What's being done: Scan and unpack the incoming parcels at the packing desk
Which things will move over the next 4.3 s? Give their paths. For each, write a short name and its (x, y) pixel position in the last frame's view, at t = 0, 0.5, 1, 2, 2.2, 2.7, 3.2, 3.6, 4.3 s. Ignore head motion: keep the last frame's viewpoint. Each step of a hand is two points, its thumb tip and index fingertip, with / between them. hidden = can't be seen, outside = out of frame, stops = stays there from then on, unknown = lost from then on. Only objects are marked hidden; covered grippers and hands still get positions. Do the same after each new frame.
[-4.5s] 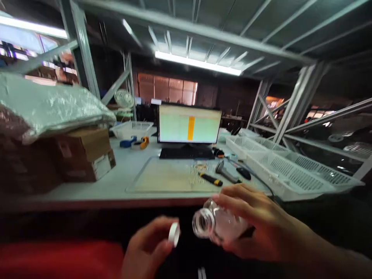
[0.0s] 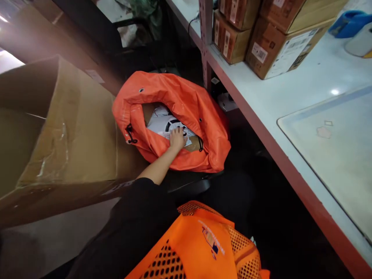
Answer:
white plastic mailer parcel: (169, 126) (168, 126) (201, 134) outside outside outside outside outside outside
left hand: (187, 141)/(182, 133) (157, 123)/(156, 120) unknown

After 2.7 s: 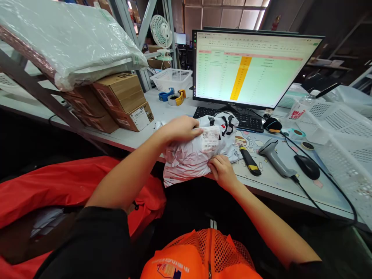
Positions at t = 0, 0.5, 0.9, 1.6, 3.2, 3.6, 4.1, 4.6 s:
white plastic mailer parcel: (196, 147) (198, 148) (199, 149) (199, 149) (196, 142) (188, 138) (207, 162) (208, 160)
gray barcode scanner: (276, 157) (276, 157) (273, 154) (286, 168) (272, 153) stops
black and yellow utility knife: (249, 160) (249, 160) (249, 160) (249, 160) (249, 160) (271, 145) (191, 146) (269, 166)
left hand: (204, 131)/(195, 134) (216, 128)/(206, 135) (219, 129)/(208, 137) (219, 130)/(205, 135) (205, 118)/(196, 124) (205, 164)/(206, 168) (206, 192)/(208, 195) (210, 199)/(210, 198)
right hand: (209, 163)/(206, 166) (198, 171)/(197, 153) (266, 159)/(275, 151) (280, 189)/(267, 171) (238, 144)/(240, 139) (266, 149)/(263, 140) (202, 140)/(195, 142) (270, 167)/(262, 158)

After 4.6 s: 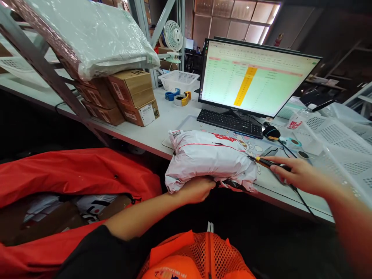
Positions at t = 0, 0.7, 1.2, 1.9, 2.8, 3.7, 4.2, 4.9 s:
white plastic mailer parcel: (210, 159) (215, 164) (211, 168) (209, 172) (207, 151) (208, 150) (212, 150) (203, 148)
black and yellow utility knife: (271, 163) (255, 169) stops
red plastic bag: hidden hidden hidden hidden (206, 142) (214, 143) (219, 144) (211, 147)
left hand: (210, 196)/(211, 196) (214, 163)/(212, 163) (218, 174)/(211, 175) (211, 171)/(203, 169) (196, 157)/(200, 153) (207, 148)/(207, 151) (209, 168)/(208, 166) (227, 172)/(222, 174)
right hand: (270, 168)/(262, 160) (244, 145)/(241, 137) (211, 147)/(208, 146) (206, 155)/(205, 154) (224, 129)/(218, 122) (209, 141)/(208, 139) (230, 126)/(226, 123) (213, 118)/(210, 116)

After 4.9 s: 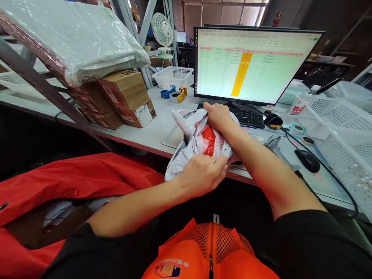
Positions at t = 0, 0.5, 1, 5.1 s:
white plastic mailer parcel: (201, 143) (208, 152) (211, 146) hidden
red plastic bag: (209, 141) (201, 148) (207, 147) (195, 128)
left hand: (225, 165)/(221, 168) (183, 184)/(185, 188) (194, 174)/(188, 158) (186, 124)/(182, 122)
right hand: (209, 111)/(206, 110) (212, 111)/(211, 109) (222, 125)/(217, 114) (296, 174)/(291, 167)

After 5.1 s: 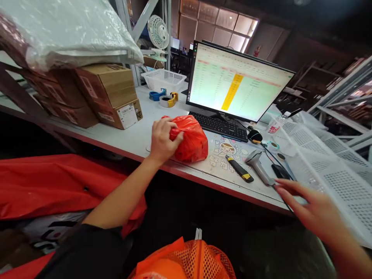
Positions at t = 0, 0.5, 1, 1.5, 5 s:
black and yellow utility knife: (239, 169) (236, 162) (209, 158) (217, 155) (241, 172)
red plastic bag: (188, 139) (187, 142) (196, 149) (200, 148) (204, 154)
left hand: (180, 133)/(176, 130) (186, 145)/(178, 132) (186, 138)/(188, 138) (193, 137)/(191, 140) (187, 130)/(182, 130)
right hand: (279, 190)/(274, 183) (241, 166)/(241, 161) (211, 161)/(207, 154) (218, 159)/(214, 153) (227, 160)/(226, 154)

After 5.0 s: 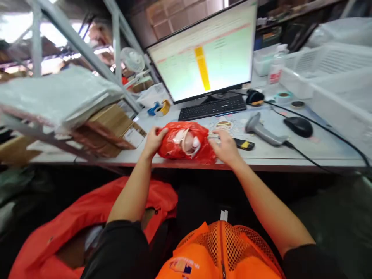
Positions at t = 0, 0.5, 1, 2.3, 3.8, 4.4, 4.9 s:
red plastic bag: (186, 143) (153, 144) (165, 148) (158, 153) (162, 155) (154, 152) (154, 152)
round beige mesh item: (186, 140) (169, 138) (167, 140) (164, 134) hidden (141, 139) (146, 138)
white printed card: hidden hidden hidden (192, 152) (182, 159) (174, 162) (174, 162)
crumpled white paper slip: (196, 143) hidden hidden (192, 143) (194, 148) (205, 146) (206, 134)
left hand: (165, 129)/(161, 131) (156, 127)/(161, 135) (170, 140)/(170, 140) (155, 139)/(155, 132) unknown
right hand: (206, 140)/(204, 135) (171, 142)/(168, 133) (174, 141)/(171, 133) (194, 152)/(190, 141) (202, 159)/(190, 150) (210, 154)/(206, 151) (209, 133)/(207, 127)

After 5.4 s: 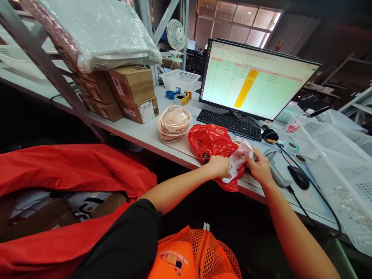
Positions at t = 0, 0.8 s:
white printed card: (230, 172) (197, 142)
crumpled white paper slip: (243, 153) (265, 129)
left hand: (230, 178)/(226, 166) (195, 144)/(191, 137)
right hand: (244, 155)/(242, 151) (266, 133)/(263, 131)

